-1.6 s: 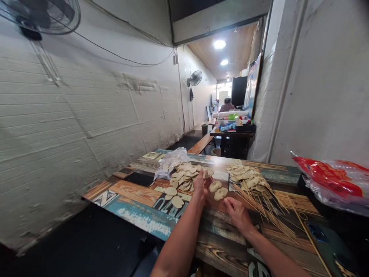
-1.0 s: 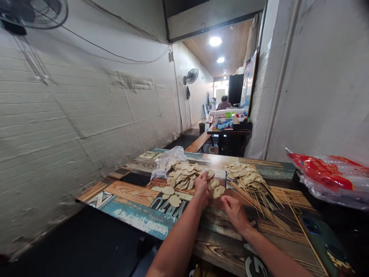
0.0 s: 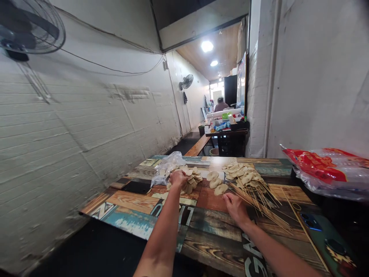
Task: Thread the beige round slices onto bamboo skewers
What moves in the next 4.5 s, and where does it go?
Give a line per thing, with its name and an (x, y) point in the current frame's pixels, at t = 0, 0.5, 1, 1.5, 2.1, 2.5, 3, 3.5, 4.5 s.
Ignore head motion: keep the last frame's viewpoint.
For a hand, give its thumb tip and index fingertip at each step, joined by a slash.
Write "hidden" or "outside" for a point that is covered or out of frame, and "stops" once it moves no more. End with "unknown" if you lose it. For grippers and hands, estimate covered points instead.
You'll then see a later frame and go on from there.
bamboo skewer loaded with beige slices: (219, 187) (218, 187) (216, 189) stops
beige round slice: (212, 176) (212, 176) (208, 178) (205, 183) (206, 184) (206, 183) stops
left hand: (188, 178)/(185, 176) (188, 181)/(187, 178) (201, 172)/(198, 174) (197, 171)/(196, 172) (199, 171)/(197, 173) (199, 172)/(197, 174) (200, 172)/(198, 174) (200, 171)/(201, 172) (201, 170)/(204, 172)

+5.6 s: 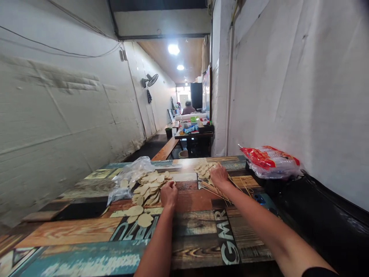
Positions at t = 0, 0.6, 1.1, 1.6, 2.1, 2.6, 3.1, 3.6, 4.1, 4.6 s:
thin bamboo skewer: hidden hidden (209, 195) (197, 200) stops
left hand: (175, 184)/(176, 183) (161, 183)/(160, 181) (179, 179)/(174, 174) (180, 181)/(176, 180) stops
right hand: (209, 171)/(210, 175) (217, 200)/(219, 199) (219, 198)/(218, 200) (197, 200)/(192, 202) (196, 201)/(190, 204) (196, 202)/(189, 206) (196, 201)/(189, 206) (196, 201)/(189, 203) stops

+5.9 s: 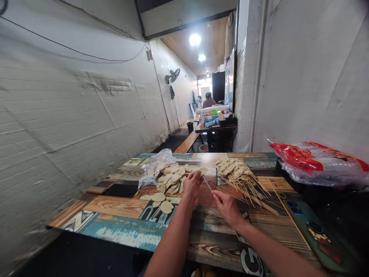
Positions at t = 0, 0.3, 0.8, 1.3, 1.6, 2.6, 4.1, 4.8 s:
beige round slice: (202, 171) (203, 171) (203, 171) (217, 178) (206, 175) (212, 181) (207, 192) (207, 193)
left hand: (200, 171)/(197, 172) (200, 170)/(198, 172) (203, 172)/(199, 172) (215, 177)/(211, 177) (205, 172)/(203, 175) unknown
right hand: (214, 195)/(208, 195) (214, 194)/(208, 194) (214, 193)/(208, 192) (217, 185)/(214, 190) (213, 192)/(210, 196) (218, 189)/(215, 193) (216, 199)/(213, 207) (215, 199)/(213, 207)

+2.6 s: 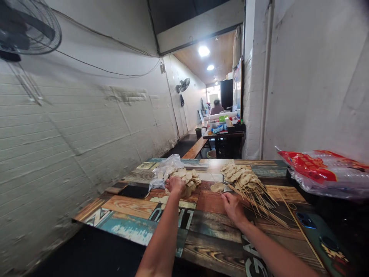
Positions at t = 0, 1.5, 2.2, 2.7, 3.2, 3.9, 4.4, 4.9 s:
thin bamboo skewer: (224, 196) (217, 201) stops
beige round slice: (217, 187) (213, 198) stops
right hand: (223, 195)/(220, 199) (221, 205)/(219, 213) (220, 205)/(218, 213) (220, 205)/(218, 213) (220, 204)/(218, 213) (221, 204)/(219, 211) (220, 204)/(216, 209) (220, 203)/(216, 206)

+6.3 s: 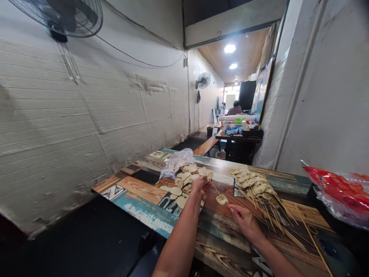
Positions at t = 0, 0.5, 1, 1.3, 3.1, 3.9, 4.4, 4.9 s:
thin bamboo skewer: (225, 202) (225, 202) (226, 200) (226, 200) (233, 196) (228, 202) stops
beige round slice: (222, 199) (222, 199) (223, 197) (223, 197) (230, 191) (226, 199) stops
beige round slice: (209, 175) (209, 176) (210, 176) (211, 176) (225, 185) (221, 193) stops
left hand: (206, 175)/(206, 175) (207, 175)/(206, 175) (205, 171)/(209, 174) (210, 173)/(209, 174) (215, 177)/(212, 177) (210, 172)/(206, 174) stops
right hand: (230, 207)/(225, 209) (231, 207)/(225, 209) (230, 204)/(226, 207) (230, 205)/(226, 209) (237, 201)/(230, 201) (233, 208)/(227, 211) stops

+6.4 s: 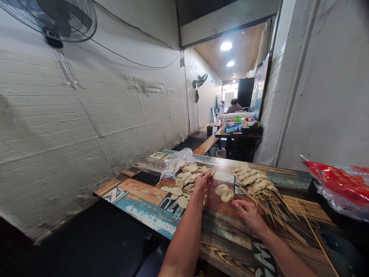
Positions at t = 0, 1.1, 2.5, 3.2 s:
beige round slice: (211, 173) (212, 172) (217, 175) (222, 176)
left hand: (212, 171)/(209, 173) (211, 169)/(210, 173) (213, 168)/(216, 171) (222, 173)/(223, 175)

